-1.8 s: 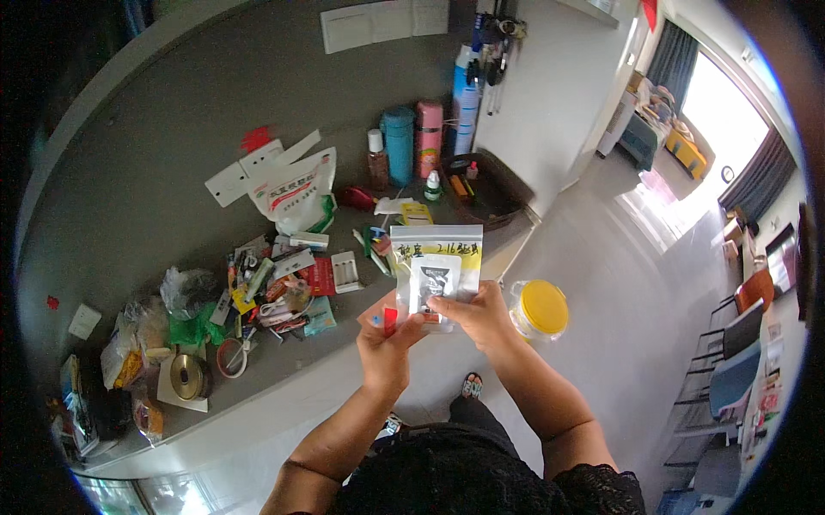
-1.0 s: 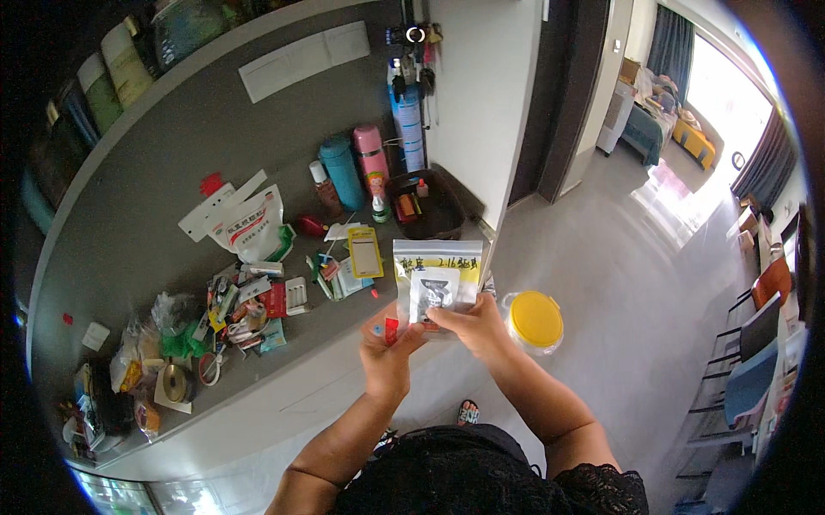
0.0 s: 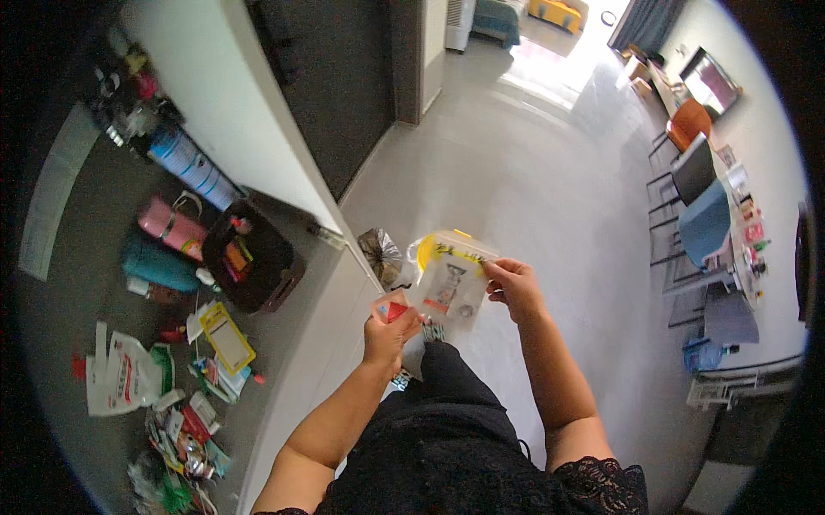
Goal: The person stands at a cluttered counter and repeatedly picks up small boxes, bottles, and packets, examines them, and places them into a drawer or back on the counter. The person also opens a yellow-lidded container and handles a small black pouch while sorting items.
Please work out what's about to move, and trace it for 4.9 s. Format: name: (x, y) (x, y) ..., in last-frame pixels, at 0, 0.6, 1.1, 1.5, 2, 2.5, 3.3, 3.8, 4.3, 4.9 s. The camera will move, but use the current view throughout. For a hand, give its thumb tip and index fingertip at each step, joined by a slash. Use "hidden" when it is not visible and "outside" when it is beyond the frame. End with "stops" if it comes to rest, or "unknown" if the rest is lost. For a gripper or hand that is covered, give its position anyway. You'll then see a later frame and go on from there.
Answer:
clear zip bag with yellow label: (455, 281) (482, 274) (464, 268) hidden hidden hidden hidden hidden hidden hidden
pink sachet with red drop logo: (393, 310) (408, 281) (426, 259) (386, 286) (240, 435) (228, 453) (187, 475) stops
light blue packet: (219, 461) (219, 461) (219, 461) (219, 461) (219, 461) (219, 461) (219, 461) (226, 444) (234, 431) (239, 425)
left hand: (415, 309)/(398, 300) (405, 301)/(399, 297) (418, 287)/(414, 288) (395, 299)/(395, 298) (271, 399)/(269, 387) (253, 457)/(251, 451) (229, 469)/(236, 463) (229, 484)/(234, 480) (227, 470)/(238, 465) (218, 466)/(225, 462)
right hand: (488, 262)/(485, 269) (501, 287)/(498, 288) (475, 286)/(467, 292) (444, 275)/(441, 278) (289, 373)/(282, 365) (246, 404)/(250, 396) (232, 447)/(226, 442) (236, 446)/(228, 443) (241, 442)/(232, 435) (186, 408)/(188, 400)

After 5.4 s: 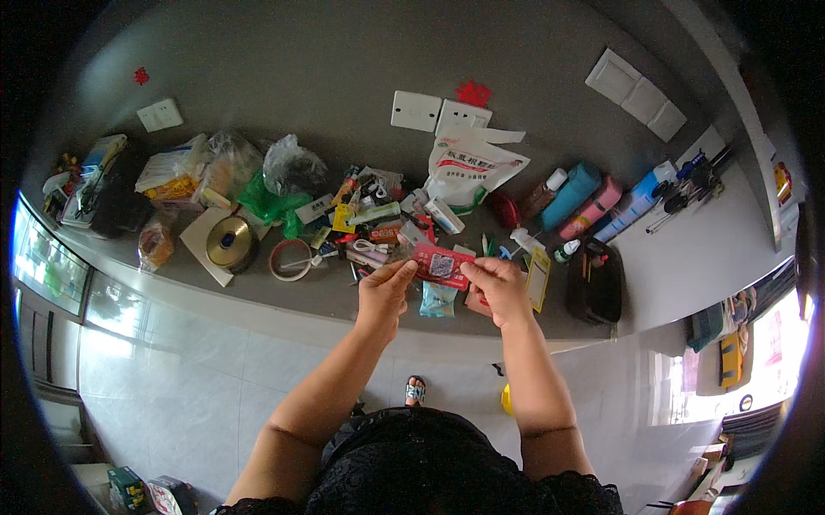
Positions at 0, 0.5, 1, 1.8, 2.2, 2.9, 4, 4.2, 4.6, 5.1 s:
red card: (442, 265) (459, 245) (444, 264) (437, 269) (415, 269) (362, 301) (360, 301) (356, 303) (358, 307) (375, 298)
small narrow white sachet: (416, 238) (416, 238) (416, 238) (416, 238) (416, 238) (416, 238) (456, 237) (440, 275) stops
left hand: (412, 263)/(414, 263) (394, 261)/(391, 265) (414, 263)/(420, 265) (406, 283)/(405, 282) (385, 283)/(387, 288) (337, 279)/(346, 274) (347, 278)/(356, 274) (348, 281)/(355, 275) (351, 286)/(358, 282) (373, 274)/(377, 271)
right hand: (467, 264)/(465, 270) (480, 256)/(479, 251) (472, 279)/(463, 271) (438, 271)/(441, 261) (455, 265)/(452, 268) (379, 310)/(378, 314) (457, 252)/(462, 257) (438, 289)/(446, 275) (447, 240)/(466, 229) (454, 237)/(455, 241)

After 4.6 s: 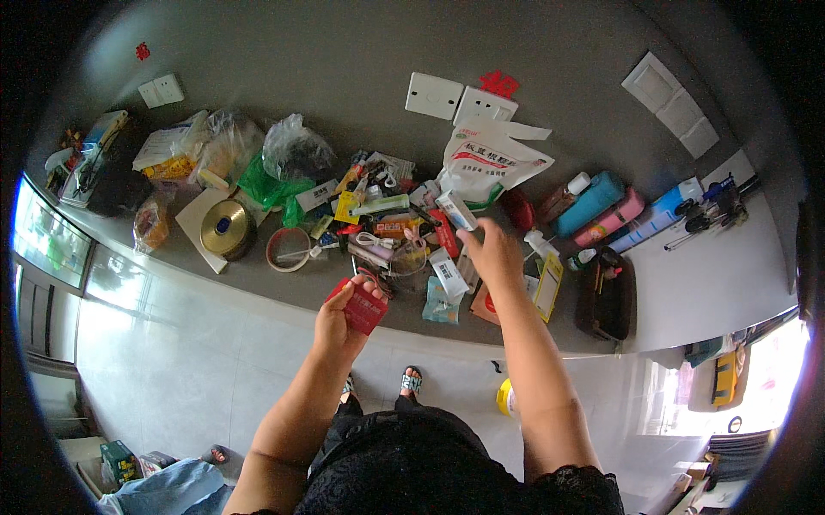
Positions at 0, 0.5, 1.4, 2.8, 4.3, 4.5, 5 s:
red card: (358, 306) (377, 299) (399, 318) (373, 323) (357, 298) stops
white and blue medicine box: (456, 212) (463, 227) (431, 294) (393, 304) (391, 268) stops
left hand: (352, 282)/(360, 278) (377, 272)/(381, 269) (392, 293)/(413, 275) (366, 310)/(385, 272) (373, 289)/(367, 244) (377, 287)/(372, 243) (383, 288)/(370, 244)
right hand: (459, 239)/(480, 228) (467, 239)/(468, 242) (436, 312)/(428, 264) (425, 308)/(420, 277) (498, 268)/(500, 251) (505, 265)/(506, 249) (483, 283)/(485, 267)

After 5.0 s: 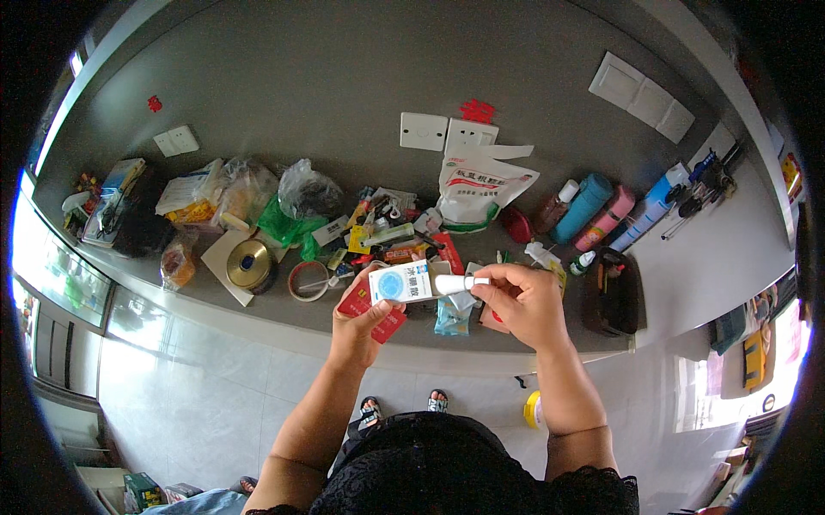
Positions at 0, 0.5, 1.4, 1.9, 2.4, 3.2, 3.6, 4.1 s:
red card: (373, 312) (386, 322) (400, 326) (420, 337) (418, 391) (415, 407) (422, 404) (422, 426)
white and blue medicine box: (400, 283) (416, 295) (427, 293) (454, 312) (485, 397) (478, 378) (471, 416) (537, 426)
wide grey drawer: hidden hidden hidden hidden (446, 376) (462, 357) (468, 377) (452, 439)
left hand: (391, 304)/(378, 268) (402, 313)/(391, 278) (423, 317)/(401, 283) (445, 331)/(428, 298) (427, 365)/(437, 371) (414, 380)/(427, 380) (423, 379)/(433, 373) (425, 402)/(434, 400)
right hand: (477, 290)/(478, 276) (455, 290)/(454, 282) (448, 303)/(460, 273) (477, 308)/(482, 294) (497, 373)/(498, 358) (476, 356)/(491, 348) (471, 395)/(486, 382) (551, 405)/(555, 401)

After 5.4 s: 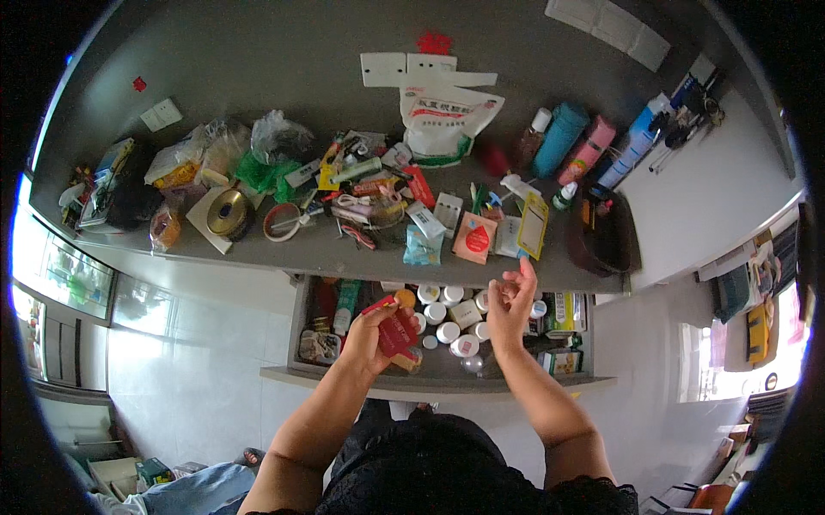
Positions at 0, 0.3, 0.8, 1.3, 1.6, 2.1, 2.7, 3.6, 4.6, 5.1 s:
pink sachet with red drop logo: (476, 238) (476, 238) (476, 238) (476, 238) (476, 238) (476, 233) (425, 279) (419, 287) (380, 295) (377, 297)
light blue packet: (423, 247) (423, 247) (423, 247) (423, 247) (423, 247) (423, 247) (423, 247) (423, 247) (424, 247) (401, 246)
red card: (392, 327) (380, 295) (370, 282) (375, 290) (370, 289) (386, 287) (392, 287) (387, 279) (345, 279) (348, 279)
small narrow white sachet: (425, 220) (425, 220) (451, 227) (417, 243) (496, 214) (470, 235) (412, 268) (408, 270) (356, 262) (359, 260)
white sachet with blue stripe: (509, 237) (509, 237) (509, 237) (509, 237) (509, 237) (509, 237) (509, 237) (462, 236) (378, 266) (376, 269)
left hand: (392, 303)/(400, 302) (380, 279)/(388, 273) (368, 267)/(373, 261) (373, 274)/(376, 268) (367, 273)/(371, 267) (385, 269)/(386, 264) (396, 261)/(413, 263) (404, 272)/(407, 267) (367, 268)/(374, 262) (367, 266)/(375, 262)
right hand: (492, 283)/(518, 259) (429, 230)/(446, 210) (466, 231)/(468, 237) (430, 248)/(441, 252) (498, 221)/(505, 226) (475, 242)/(491, 241) (423, 279)/(428, 272) (478, 261)/(480, 241) (423, 250)/(444, 246) (402, 251)/(406, 246)

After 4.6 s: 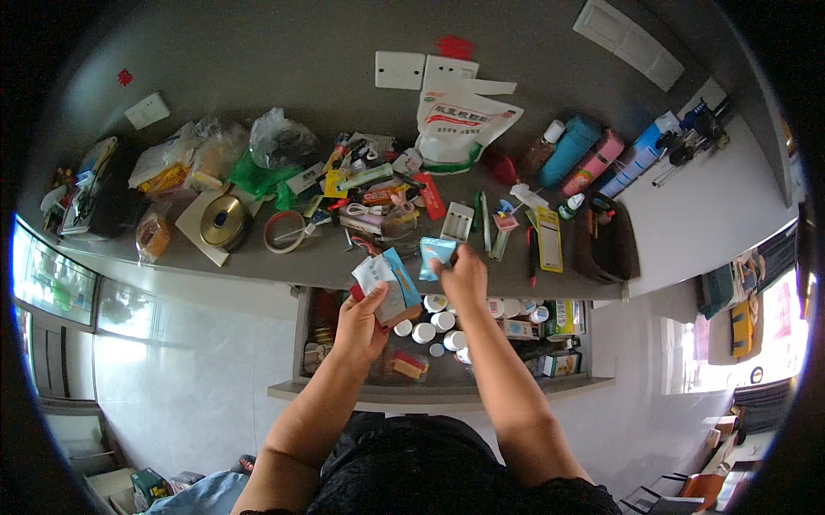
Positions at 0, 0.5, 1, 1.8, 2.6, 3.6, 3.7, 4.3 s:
pink sachet with red drop logo: (405, 314) (398, 317) (387, 329) (292, 332) (300, 293) (348, 266) (347, 266) (387, 251)
light blue packet: (436, 257) (423, 262) (418, 269) (300, 231) (223, 212) stops
red card: (360, 295) (363, 295) (363, 300) (277, 325) (285, 289) (329, 270) (328, 270) (371, 261)
small narrow white sachet: (373, 277) (377, 276) (374, 283) (282, 308) (292, 270) (341, 260) (340, 259) (384, 244)
white sachet with blue stripe: (394, 281) (394, 284) (386, 290) (303, 304) (315, 271) (443, 237) (442, 234) (453, 205)
left hand: (384, 283)/(388, 275) (384, 281)/(391, 276) (401, 296)/(397, 281) (304, 308)/(301, 299) (312, 276)/(310, 268) (351, 258)/(355, 253) (350, 256)/(354, 251) (376, 236)/(394, 238)
right hand: (434, 260)/(454, 255) (422, 267)/(424, 260) (420, 265)/(420, 269) (306, 237)/(309, 235) (326, 226)/(333, 226) (452, 237)/(458, 236) (452, 234)/(458, 233) (394, 264)/(411, 246)

